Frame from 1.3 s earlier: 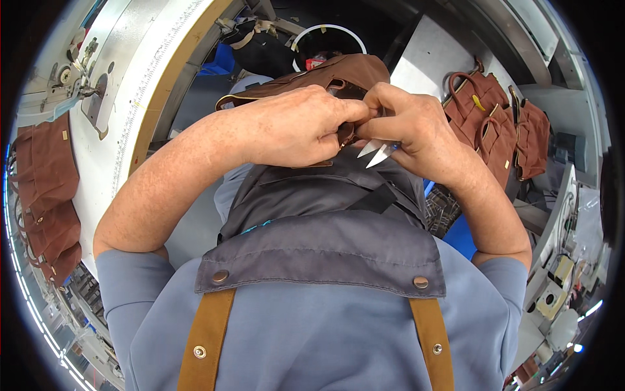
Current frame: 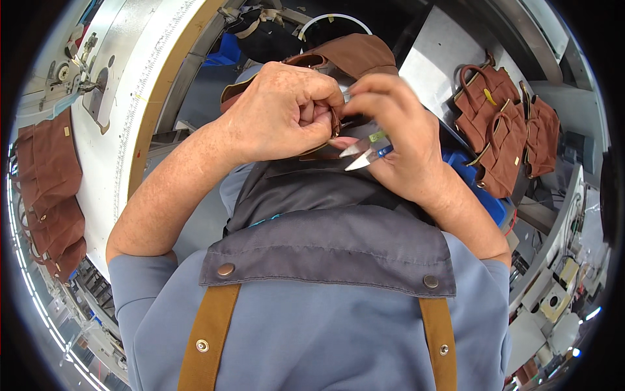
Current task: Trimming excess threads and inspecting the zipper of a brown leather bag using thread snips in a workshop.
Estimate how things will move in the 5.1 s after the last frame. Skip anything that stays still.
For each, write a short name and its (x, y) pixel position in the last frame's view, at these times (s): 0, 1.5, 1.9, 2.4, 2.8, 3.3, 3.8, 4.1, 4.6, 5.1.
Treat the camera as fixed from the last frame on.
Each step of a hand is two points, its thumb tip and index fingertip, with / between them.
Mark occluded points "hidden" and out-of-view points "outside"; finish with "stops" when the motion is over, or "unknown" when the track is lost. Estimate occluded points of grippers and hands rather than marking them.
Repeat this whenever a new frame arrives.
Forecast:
brown zippered bag: (342, 61) (335, 81) (328, 81) (326, 80) (328, 79) (323, 85) (318, 74) (305, 51) (310, 61) (293, 97)
metal thread snips: (371, 149) (375, 159) (371, 151) (367, 139) (371, 143) (406, 141) (405, 115) (396, 88) (523, 107) (364, 110)
left hand: (323, 119)/(328, 116) (335, 134)/(325, 132) (325, 135)/(318, 141) (333, 134)/(319, 140) (333, 126)/(323, 135) (263, 69)/(252, 96) (334, 141)/(305, 140) (308, 96)/(278, 105) (256, 42)/(223, 61) (335, 46)/(316, 67)
right hand: (331, 151)/(354, 119) (343, 147)/(355, 148) (343, 149)/(352, 152) (330, 146)/(340, 157) (337, 140)/(345, 157) (376, 126)/(390, 147) (363, 102)/(372, 130) (324, 78)/(352, 112) (476, 71)/(472, 97) (328, 102)/(341, 41)

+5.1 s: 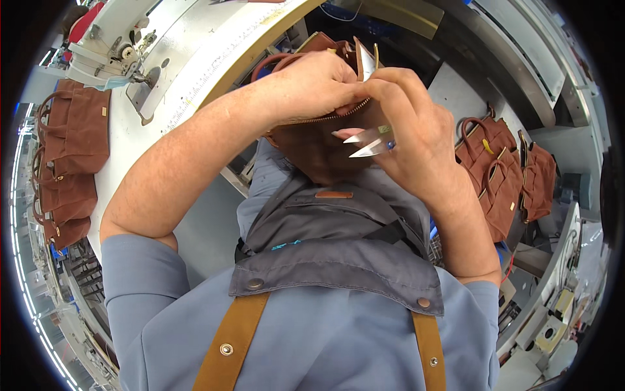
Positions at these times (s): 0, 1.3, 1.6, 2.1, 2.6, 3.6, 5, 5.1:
brown zippered bag: (322, 127) (351, 122) (367, 126) (379, 155) (408, 152) (403, 151) (400, 98) (397, 97)
metal thread snips: (374, 141) (415, 183) (426, 192) (446, 197) (462, 192) (450, 185) (423, 207) (420, 209)
left hand: (357, 92)/(341, 107) (376, 68)/(344, 89) (387, 69)/(366, 65) (417, 165)/(419, 151) (427, 153)/(430, 142) (414, 149)/(428, 146) (395, 151)/(414, 152) (391, 151)/(409, 152)
right hand: (348, 134)/(363, 88) (407, 189)/(419, 163) (424, 177)/(419, 170) (433, 184)/(444, 178) (443, 190)/(461, 179) (442, 171)/(445, 165) (425, 180)/(429, 171) (423, 181)/(426, 173)

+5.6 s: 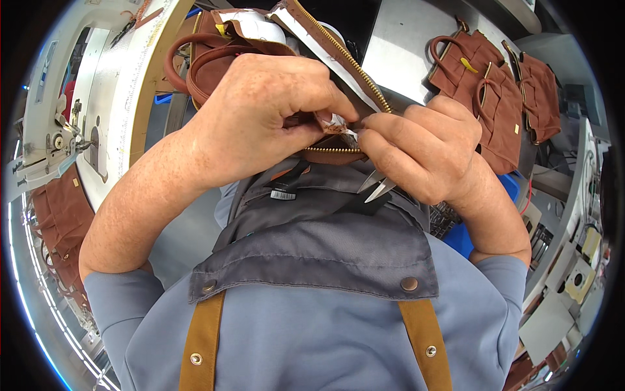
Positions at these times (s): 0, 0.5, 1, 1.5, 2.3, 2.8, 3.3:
brown zippered bag: (283, 51) (285, 45) (312, 114) (311, 108) (284, 54) (272, 59) (278, 51)
metal thread snips: (379, 184) (380, 141) (380, 103) (383, 89) (379, 124) (381, 134) (394, 147)
left hand: (320, 122)/(339, 114) (308, 117)/(328, 119) (307, 95)/(321, 92) (327, 118)/(344, 111) (318, 128)/(324, 126) (319, 131)/(322, 128) (320, 123)/(319, 114)
right hand: (376, 146)/(375, 135) (354, 142)/(358, 126) (371, 120)/(360, 102) (357, 139)/(358, 120) (349, 150)/(344, 147) (352, 158)/(357, 143) (358, 142)/(363, 133)

